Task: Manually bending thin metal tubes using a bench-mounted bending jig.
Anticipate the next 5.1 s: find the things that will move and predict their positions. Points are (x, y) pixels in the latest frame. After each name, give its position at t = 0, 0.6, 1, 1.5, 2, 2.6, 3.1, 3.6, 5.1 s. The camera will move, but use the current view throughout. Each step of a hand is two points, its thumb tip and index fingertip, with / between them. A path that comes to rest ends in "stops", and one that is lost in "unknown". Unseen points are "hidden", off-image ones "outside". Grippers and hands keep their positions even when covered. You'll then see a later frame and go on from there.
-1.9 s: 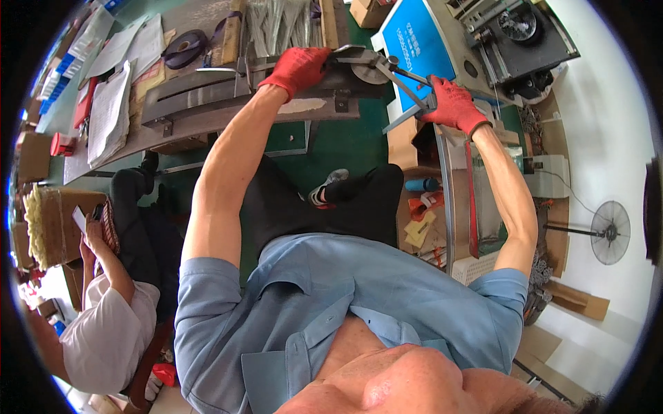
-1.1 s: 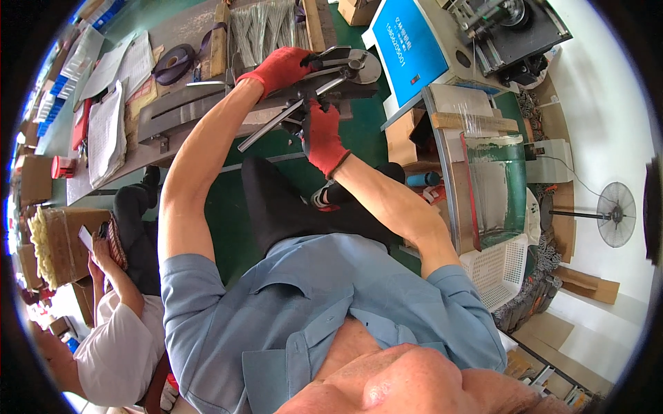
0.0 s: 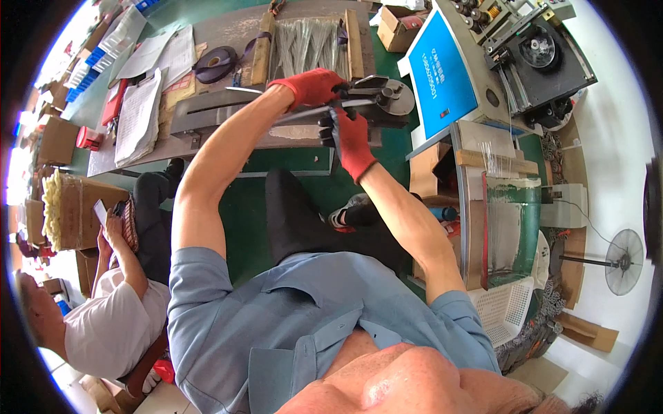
steel lever handle of bending jig: (316, 111) (422, 158) (435, 147) (434, 144) (432, 143) (429, 143) (430, 141) (426, 141) (448, 127)
bundle of thin metal tubes: (337, 99) (317, 46) (254, 45) (281, 62) (278, 59) hidden hidden hidden hidden
left hand: (337, 95)/(346, 86) (294, 45)/(315, 29) (247, 27)/(260, 30) (281, 57)/(301, 47) (270, 47)/(287, 34) (284, 74)/(289, 54) (318, 46)/(319, 18) (330, 35)/(329, 22) (399, 52)/(397, 36)
right hand: (335, 105)/(330, 111) (415, 152)/(420, 143) (429, 149)/(433, 131) (431, 149)/(434, 131) (429, 149)/(433, 129) (428, 147)/(432, 127) (423, 146)/(431, 126) (420, 147)/(428, 134) (372, 186)/(376, 175)

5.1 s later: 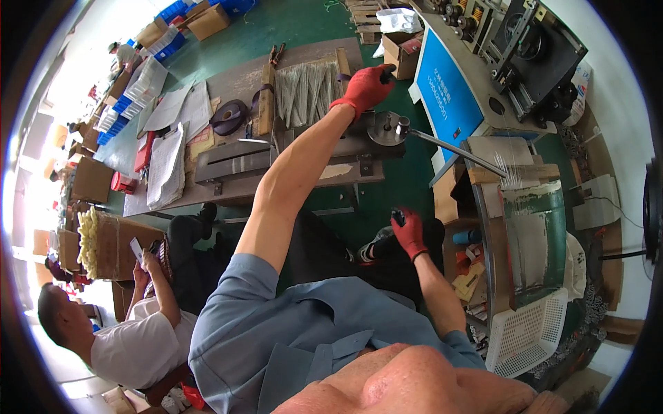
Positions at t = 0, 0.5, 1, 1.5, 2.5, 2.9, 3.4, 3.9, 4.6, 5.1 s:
steel lever handle of bending jig: (458, 151) (458, 152) (453, 107) (414, 73) (387, 77) (389, 73) (387, 73) (388, 71) (376, 72) (381, 70)
left hand: (397, 84)/(394, 68) (418, 138)/(418, 113) (416, 126)/(420, 97) (402, 115)/(423, 93) (406, 112)/(403, 109) stops
right hand: (395, 219)/(398, 208) (387, 229)/(387, 231) (385, 233)/(385, 234) (379, 233)/(384, 236) (395, 228)/(388, 231) (396, 227)/(387, 230) (395, 228)/(384, 231) (398, 227)/(387, 231) (393, 227)/(388, 233) (396, 227)/(393, 232)

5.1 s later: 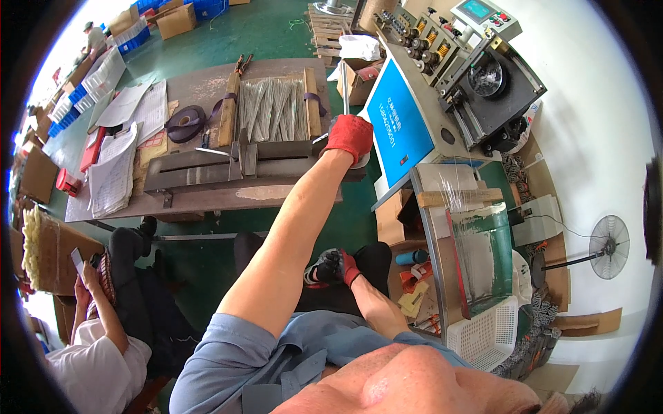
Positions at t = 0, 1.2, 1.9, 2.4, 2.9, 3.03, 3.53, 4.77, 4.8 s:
steel lever handle of bending jig: (345, 93) (329, 95) (346, 93) (346, 95) (345, 96) (350, 92) (349, 96) stops

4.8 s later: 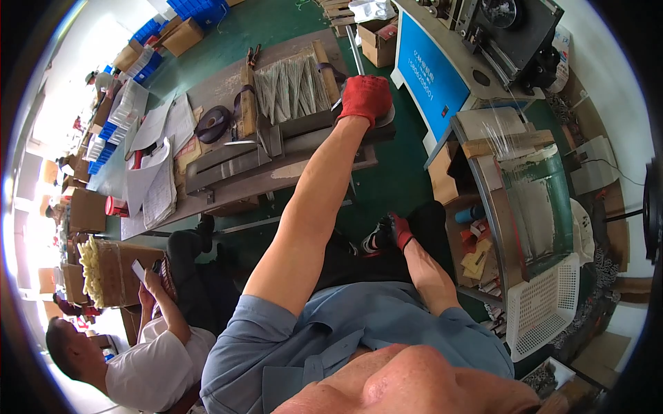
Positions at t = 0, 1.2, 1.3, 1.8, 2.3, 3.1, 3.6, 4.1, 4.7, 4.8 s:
right hand: (390, 211)/(388, 216) (389, 212)/(389, 218) (388, 211)/(388, 217) (394, 209)/(390, 214) (400, 207)/(393, 212) (397, 207)/(386, 216) (398, 205)/(384, 214) (399, 205)/(389, 214) stops

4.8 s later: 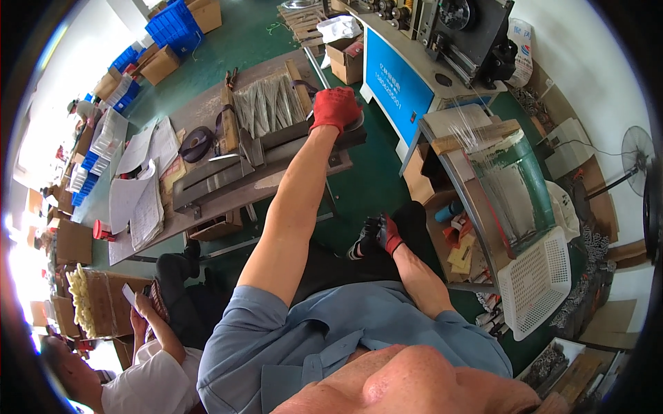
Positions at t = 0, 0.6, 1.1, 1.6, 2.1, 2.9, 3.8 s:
bunch of straight thin metal tubes: (482, 160) (482, 160) (482, 160) (482, 160) (482, 160) (482, 160) (472, 149)
right hand: (384, 210)/(369, 217) (381, 208)/(365, 217) (376, 212)/(372, 216) (466, 196)/(454, 192) (492, 189)/(478, 183) (479, 186)/(470, 182) (460, 145)/(464, 150)

